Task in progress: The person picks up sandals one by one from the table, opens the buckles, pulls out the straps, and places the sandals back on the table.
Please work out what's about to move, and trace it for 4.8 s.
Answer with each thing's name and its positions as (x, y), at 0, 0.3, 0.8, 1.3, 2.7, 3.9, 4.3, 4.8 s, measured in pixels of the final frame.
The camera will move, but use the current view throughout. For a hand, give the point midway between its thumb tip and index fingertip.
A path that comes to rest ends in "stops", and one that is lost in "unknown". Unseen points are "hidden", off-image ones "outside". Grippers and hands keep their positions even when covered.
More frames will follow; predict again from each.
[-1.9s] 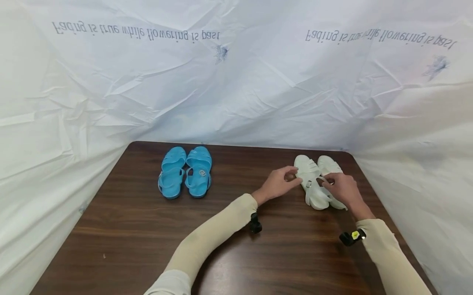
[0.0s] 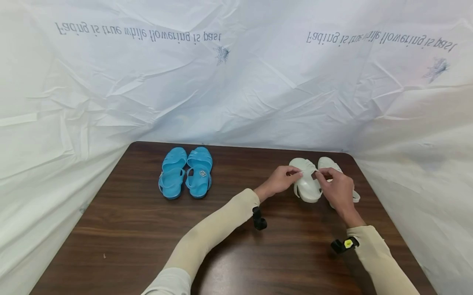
white sandal: (305, 179) (299, 178) (281, 179) (261, 189) (241, 209) stops
left hand: (306, 174) (301, 171) (281, 176) (261, 183) (237, 210) (228, 225) stops
right hand: (321, 172) (315, 171) (297, 172) (275, 183) (252, 212) (230, 212) (232, 217) (231, 218)

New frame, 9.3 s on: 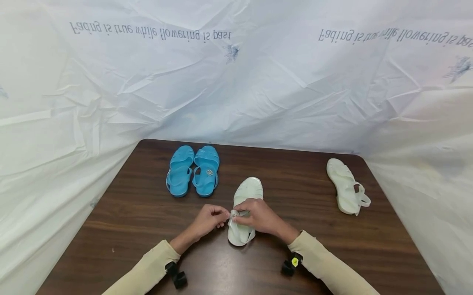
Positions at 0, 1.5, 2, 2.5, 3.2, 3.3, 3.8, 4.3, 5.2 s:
right hand: (233, 219) (232, 220) (231, 219) (235, 210) (240, 214) (241, 215) (243, 216) (239, 212) (241, 216)

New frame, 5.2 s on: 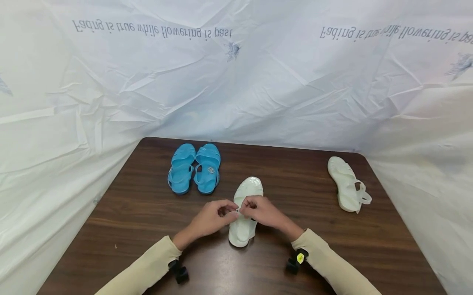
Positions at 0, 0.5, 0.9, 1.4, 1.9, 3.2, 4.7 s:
left hand: (239, 214) (243, 217) (243, 219) (240, 218) (238, 218) (235, 219) (234, 205)

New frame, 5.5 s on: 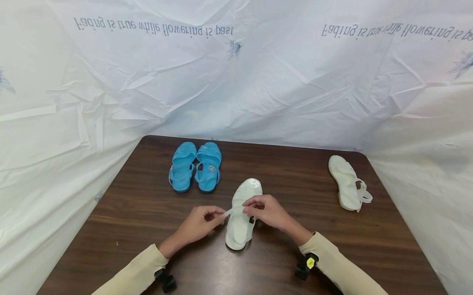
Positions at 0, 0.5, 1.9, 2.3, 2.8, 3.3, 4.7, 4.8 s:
white sandal: (244, 214) (244, 215) (242, 209) (243, 210) (247, 206) (267, 196) (316, 177) (316, 177)
left hand: (227, 217) (235, 223) (234, 213) (234, 211) (237, 207) (256, 197) (310, 184) (310, 184)
right hand: (245, 211) (250, 215) (251, 215) (260, 210) (303, 184) (342, 175) (366, 186) (366, 186)

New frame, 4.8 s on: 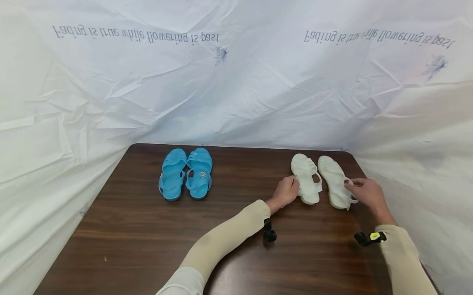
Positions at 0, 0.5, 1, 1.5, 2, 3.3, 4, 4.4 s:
white sandal: (336, 183) (336, 183) (335, 182) (335, 182) (337, 180) (311, 166) (277, 177) (264, 186)
left hand: (300, 185) (305, 186) (305, 187) (307, 179) (310, 179) (314, 161) (290, 180) (270, 182)
right hand: (354, 184) (353, 184) (354, 190) (354, 188) (360, 181) (335, 162) (299, 171) (282, 180)

